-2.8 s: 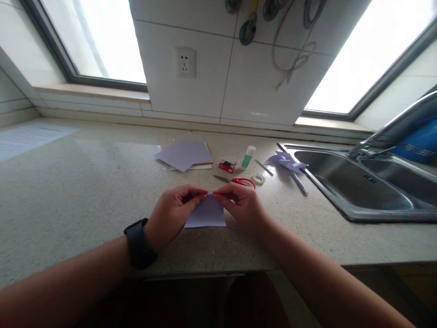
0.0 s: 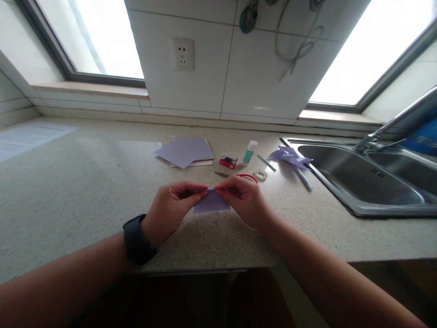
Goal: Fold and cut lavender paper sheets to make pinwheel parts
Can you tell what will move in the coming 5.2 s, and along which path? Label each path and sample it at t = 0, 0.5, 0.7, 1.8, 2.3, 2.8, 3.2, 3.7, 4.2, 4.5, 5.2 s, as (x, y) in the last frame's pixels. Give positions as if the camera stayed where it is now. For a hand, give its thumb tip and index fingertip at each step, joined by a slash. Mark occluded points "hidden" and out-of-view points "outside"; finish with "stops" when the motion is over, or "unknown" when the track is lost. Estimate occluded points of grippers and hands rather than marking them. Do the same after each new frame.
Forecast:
small lavender paper sheet: (212, 201) (213, 200) (212, 199) (211, 209) (211, 218) (209, 215) (213, 218) (211, 218) (212, 214) stops
left hand: (208, 195)/(209, 189) (209, 194)/(210, 189) (208, 193)/(208, 187) (206, 198)/(207, 202) (204, 208)/(201, 212) (202, 203)/(204, 209) (202, 205)/(207, 206) (205, 202)/(209, 203) (207, 204)/(211, 204) (209, 201)/(212, 200) (210, 200)/(212, 196)
right hand: (216, 193)/(216, 190) (218, 192)/(218, 191) (217, 192)/(216, 188) (214, 196)/(216, 200) (212, 204)/(212, 204) (212, 199)/(216, 205) (212, 201)/(212, 200) (214, 201)/(217, 202) (215, 200)/(214, 203) (215, 200)/(213, 199) (219, 197)/(217, 198)

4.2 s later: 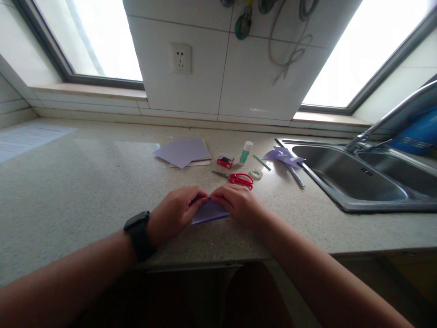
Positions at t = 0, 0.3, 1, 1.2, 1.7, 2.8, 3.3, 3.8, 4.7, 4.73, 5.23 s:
small lavender paper sheet: (210, 210) (209, 210) (211, 211) (210, 210) (211, 207) (212, 204) (210, 199) (212, 199) (206, 198) (206, 198) (209, 206)
left hand: (205, 201)/(209, 201) (207, 198)/(210, 197) (208, 197)/(210, 194) (206, 196)/(208, 194) (204, 197)/(208, 193) (206, 195)/(212, 189) (202, 191)/(208, 187) (206, 192)/(211, 189) (208, 190)/(210, 183) (208, 190)/(210, 183) (211, 205)/(220, 200)
right hand: (213, 198)/(212, 200) (213, 198)/(211, 196) (217, 194)/(215, 196) (215, 194)/(213, 192) (213, 193)/(213, 192) (213, 191)/(212, 190) (214, 189)/(212, 186) (215, 188)/(214, 189) (211, 195)/(212, 193) (210, 195)/(212, 193) (211, 203)/(214, 200)

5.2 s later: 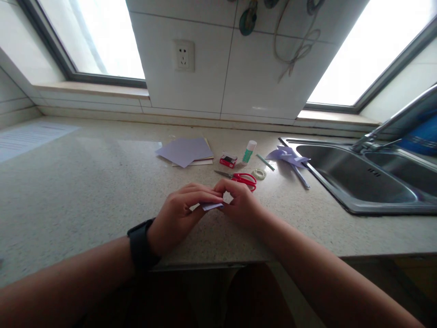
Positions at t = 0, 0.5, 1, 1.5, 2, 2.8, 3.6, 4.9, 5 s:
small lavender paper sheet: (212, 206) (201, 201) (196, 207) (198, 211) (198, 210) (199, 212) (200, 215) (200, 211) (200, 211)
left hand: (214, 206)/(224, 201) (213, 195)/(214, 202) (210, 199)/(212, 206) (210, 199)/(212, 207) (209, 197)/(207, 207) (210, 198)/(209, 207) (211, 200)/(211, 209) (203, 193)/(210, 194) (204, 192)/(210, 194)
right hand: (214, 203)/(217, 201) (207, 209)/(206, 202) (203, 214)/(203, 217) (206, 219)/(204, 220) (207, 218)/(206, 221) (208, 225)/(210, 227) (208, 231)/(211, 230) (208, 229)/(205, 236) (210, 229)/(206, 236)

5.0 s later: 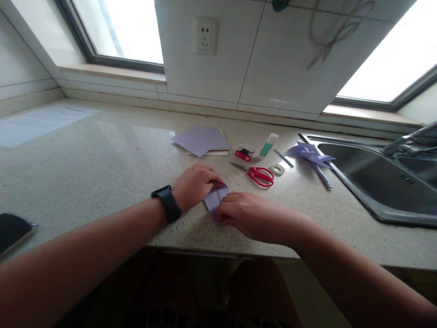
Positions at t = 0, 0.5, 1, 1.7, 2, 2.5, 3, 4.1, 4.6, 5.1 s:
small lavender paper sheet: (215, 201) (216, 202) (216, 203) (231, 197) (236, 205) (234, 203) (239, 202) (237, 202) (233, 192) (235, 199)
left hand: (219, 183)/(226, 186) (220, 183)/(225, 186) (220, 183)/(225, 186) (221, 223)/(221, 221) (222, 220)/(222, 225) (217, 213)/(217, 217) (221, 218)/(221, 226) (221, 211)/(220, 220) (221, 203)/(220, 208) (223, 206)/(220, 215)
right hand: (226, 220)/(222, 226) (231, 223)/(225, 230) (230, 223)/(226, 230) (230, 220)/(224, 226) (237, 222)/(231, 226) (248, 217)/(236, 223) (246, 224)/(239, 226) (247, 218)/(237, 222) (241, 208)/(237, 215) (241, 213)/(237, 218)

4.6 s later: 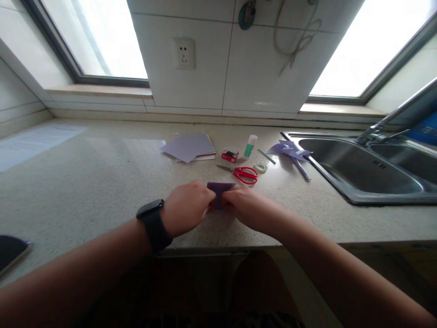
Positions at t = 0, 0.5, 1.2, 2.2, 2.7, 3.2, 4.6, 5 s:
left hand: (209, 204)/(208, 208) (210, 206)/(208, 214) (209, 202)/(212, 209) (214, 206)/(210, 204) (211, 205)/(211, 211) (209, 201)/(213, 206) (215, 199)/(214, 201) (215, 197)/(212, 202)

